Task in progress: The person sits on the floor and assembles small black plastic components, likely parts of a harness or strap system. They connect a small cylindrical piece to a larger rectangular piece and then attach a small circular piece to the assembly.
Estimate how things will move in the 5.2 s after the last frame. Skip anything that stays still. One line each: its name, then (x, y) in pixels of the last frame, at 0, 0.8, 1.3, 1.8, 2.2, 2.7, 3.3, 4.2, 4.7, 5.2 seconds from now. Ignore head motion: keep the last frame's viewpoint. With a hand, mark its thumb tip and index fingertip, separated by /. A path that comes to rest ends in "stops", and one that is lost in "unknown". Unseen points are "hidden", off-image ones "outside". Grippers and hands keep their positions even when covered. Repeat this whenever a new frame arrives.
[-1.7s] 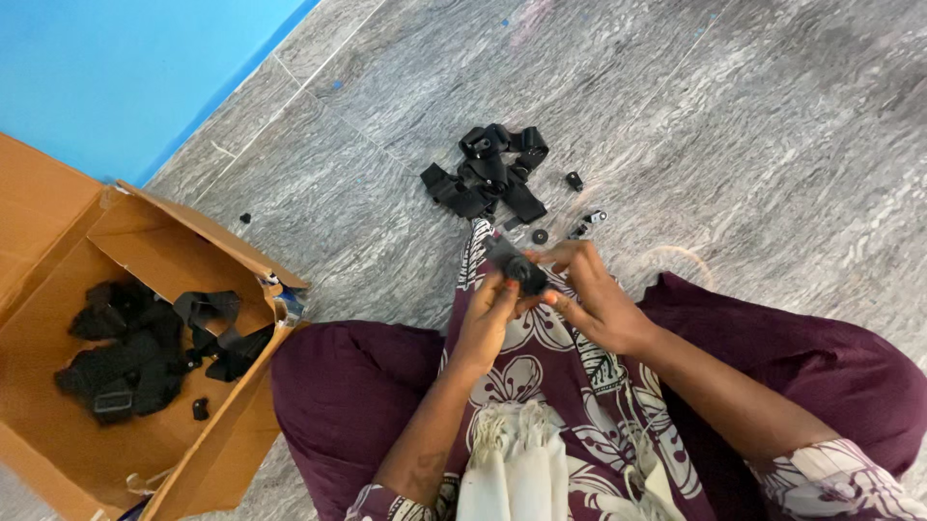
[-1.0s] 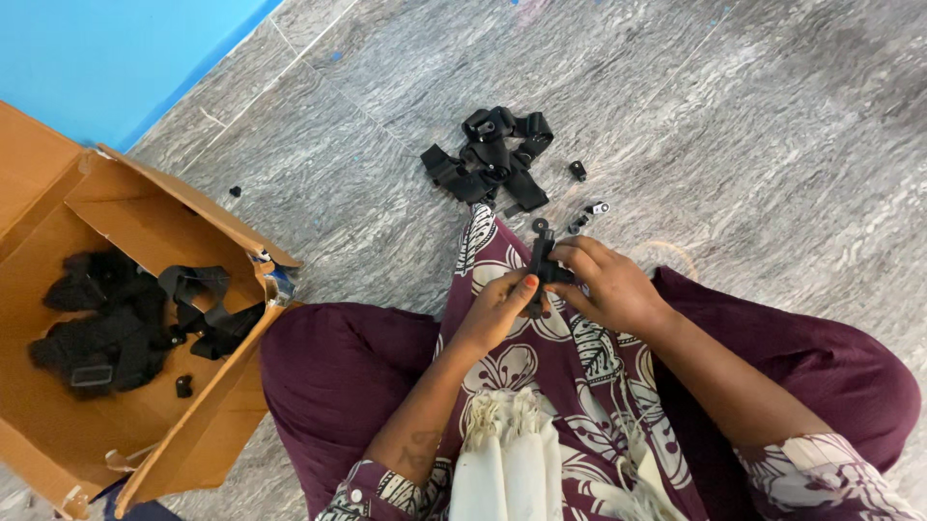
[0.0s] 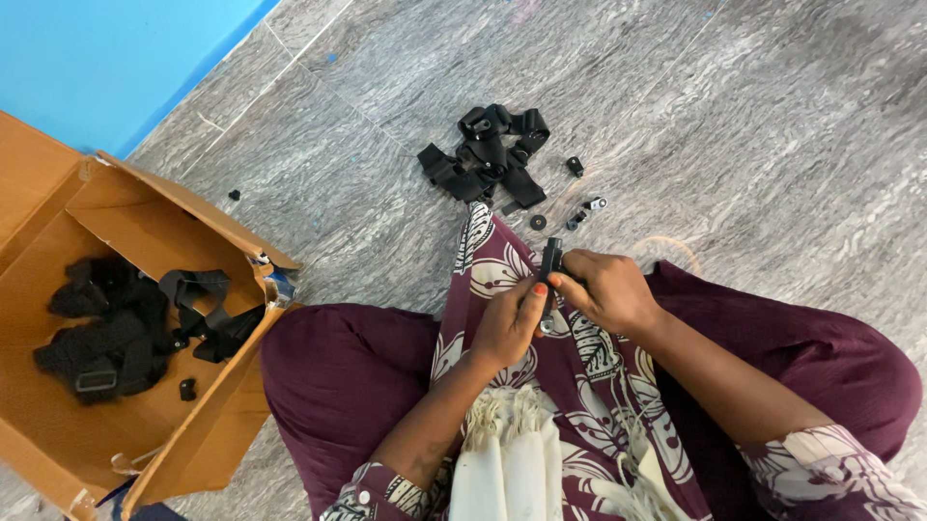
left hand: (539, 288)/(552, 300) (520, 272)/(538, 307) (532, 288)/(533, 303) (524, 279)/(527, 290) (556, 299)/(538, 308) (561, 304)/(533, 307) (532, 290)/(519, 255) (522, 267)/(534, 269) (517, 273)/(539, 293) (518, 272)/(530, 282)
right hand: (552, 280)/(573, 278) (540, 297)/(570, 269) (562, 260)/(569, 289) (550, 291)/(561, 269) (562, 289)/(579, 276) (558, 296)/(564, 285) (557, 285)/(558, 250) (579, 243)/(597, 273) (578, 247)/(595, 275) (572, 264)/(575, 254)

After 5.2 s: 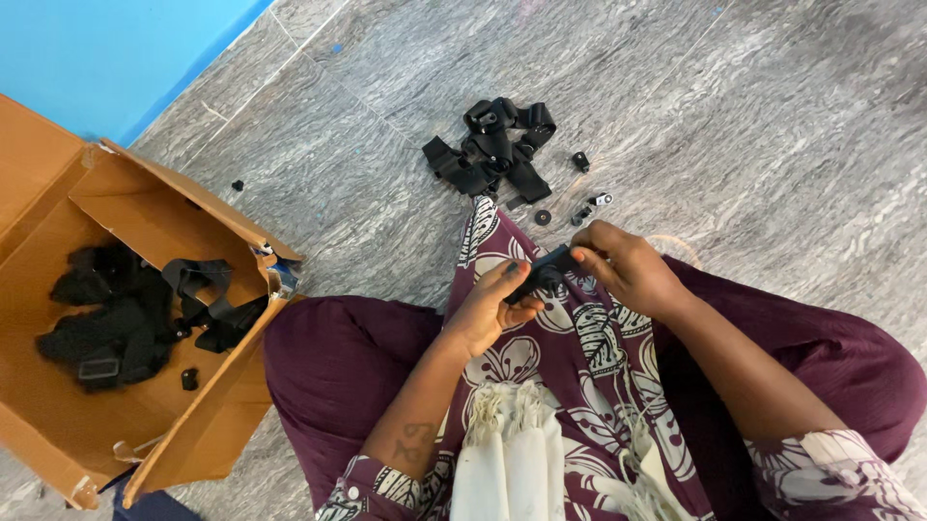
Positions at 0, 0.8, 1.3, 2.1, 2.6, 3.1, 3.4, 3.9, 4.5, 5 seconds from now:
black plastic phone clamp: (540, 272) (516, 257) stops
left hand: (519, 264)/(531, 274) (496, 247)/(508, 256) (502, 249)/(511, 258) (498, 247)/(509, 259) (497, 247)/(510, 257) stops
right hand: (575, 256)/(577, 247) (585, 234)/(574, 230) (567, 271)/(564, 251) (568, 274)/(564, 256) (574, 247)/(565, 268) (567, 270)/(563, 249) (570, 270)/(560, 268) (564, 260)/(558, 254) (568, 269)/(572, 255) (562, 255)/(558, 263)

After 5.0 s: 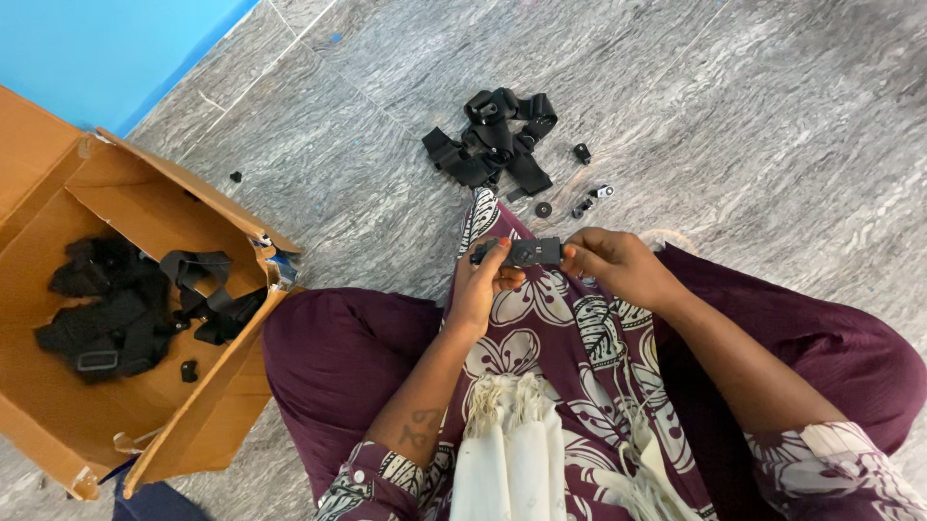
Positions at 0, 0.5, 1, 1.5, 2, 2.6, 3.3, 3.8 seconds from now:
right hand: (567, 250)/(562, 259) (569, 252)/(567, 253) (574, 262)/(572, 243) (568, 263)/(571, 237) (577, 268)/(571, 244) (571, 253)/(565, 250) stops

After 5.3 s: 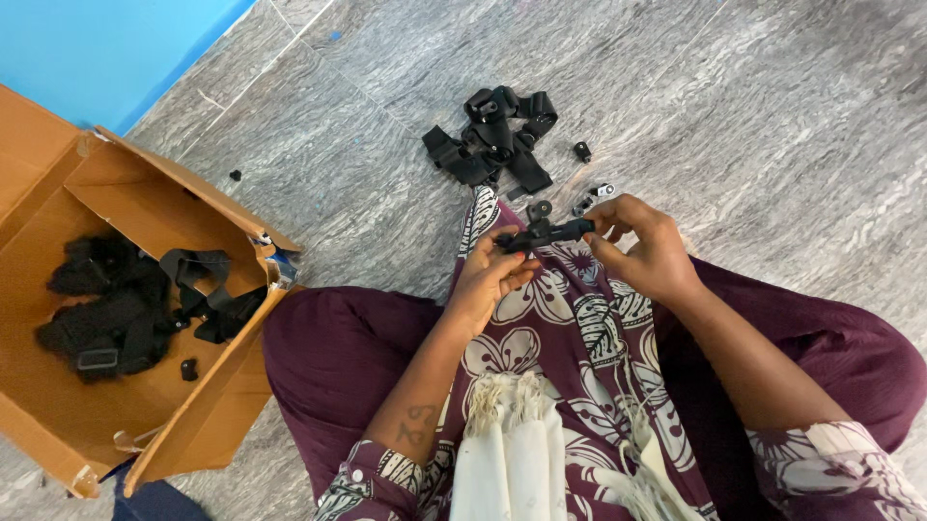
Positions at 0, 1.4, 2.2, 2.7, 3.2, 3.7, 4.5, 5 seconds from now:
black plastic phone clamp: (545, 234) (553, 232) (560, 228) (555, 226) (560, 229) (548, 240) (561, 223) (560, 224)
left hand: (518, 253)/(516, 231) (502, 233)/(504, 240) (509, 237)/(515, 250) (516, 243)/(503, 214) (511, 240)/(520, 234) (498, 232)/(517, 248) (491, 227)/(514, 230) (505, 232)/(516, 238)
right hand: (590, 239)/(593, 218) (599, 239)/(598, 219) (618, 225)/(608, 207) (607, 223)/(605, 211) (607, 221)/(607, 215) (596, 236)/(597, 224) (612, 211)/(612, 204) (610, 215)/(610, 210)

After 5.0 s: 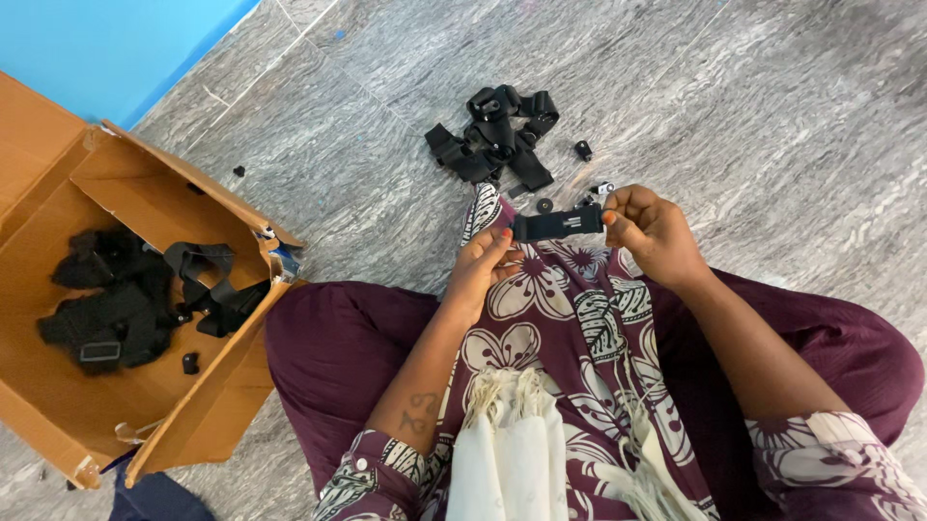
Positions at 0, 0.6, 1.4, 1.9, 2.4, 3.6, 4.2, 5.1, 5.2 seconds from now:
black plastic phone clamp: (558, 224) (569, 249) (579, 249) (549, 231) (538, 234) (522, 249) (528, 231) (521, 209) (521, 212)
left hand: (504, 233)/(515, 239) (538, 262)/(535, 235) (550, 282)/(552, 247) (519, 245)/(527, 230) (494, 229)/(517, 247) (475, 245)/(492, 257) (499, 215)/(497, 230) (488, 182)/(502, 194) (487, 188)/(499, 200)
right hand: (606, 215)/(607, 211) (596, 224)/(593, 218) (610, 211)/(602, 210) (607, 212)/(595, 207) (582, 239)/(581, 219) (579, 249)/(580, 243) (585, 238)/(588, 224) (577, 239)/(578, 213) (576, 237)/(582, 218)

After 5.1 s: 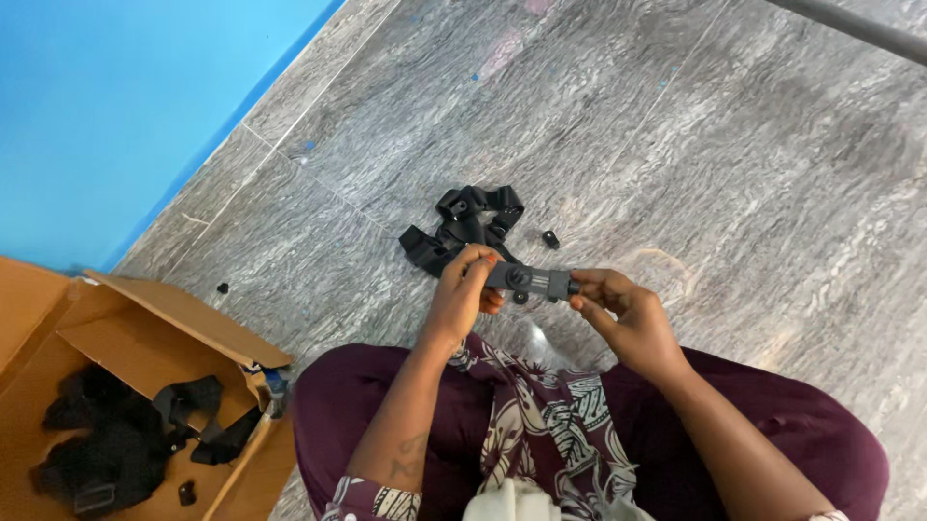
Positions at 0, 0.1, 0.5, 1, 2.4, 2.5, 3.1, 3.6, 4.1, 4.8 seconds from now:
left hand: (488, 255)/(502, 265) (487, 261)/(500, 270) (485, 254)/(499, 264) (489, 247)/(506, 257) (490, 238)/(505, 246) (495, 241)/(509, 248) stops
right hand: (578, 303)/(576, 278) (577, 301)/(581, 281) (578, 298)/(584, 264) (589, 293)/(594, 256) (585, 288)/(592, 271) (593, 281)/(582, 289) (594, 289)/(594, 265) (587, 295)/(603, 261) (584, 295)/(596, 269) (598, 276)/(590, 264)

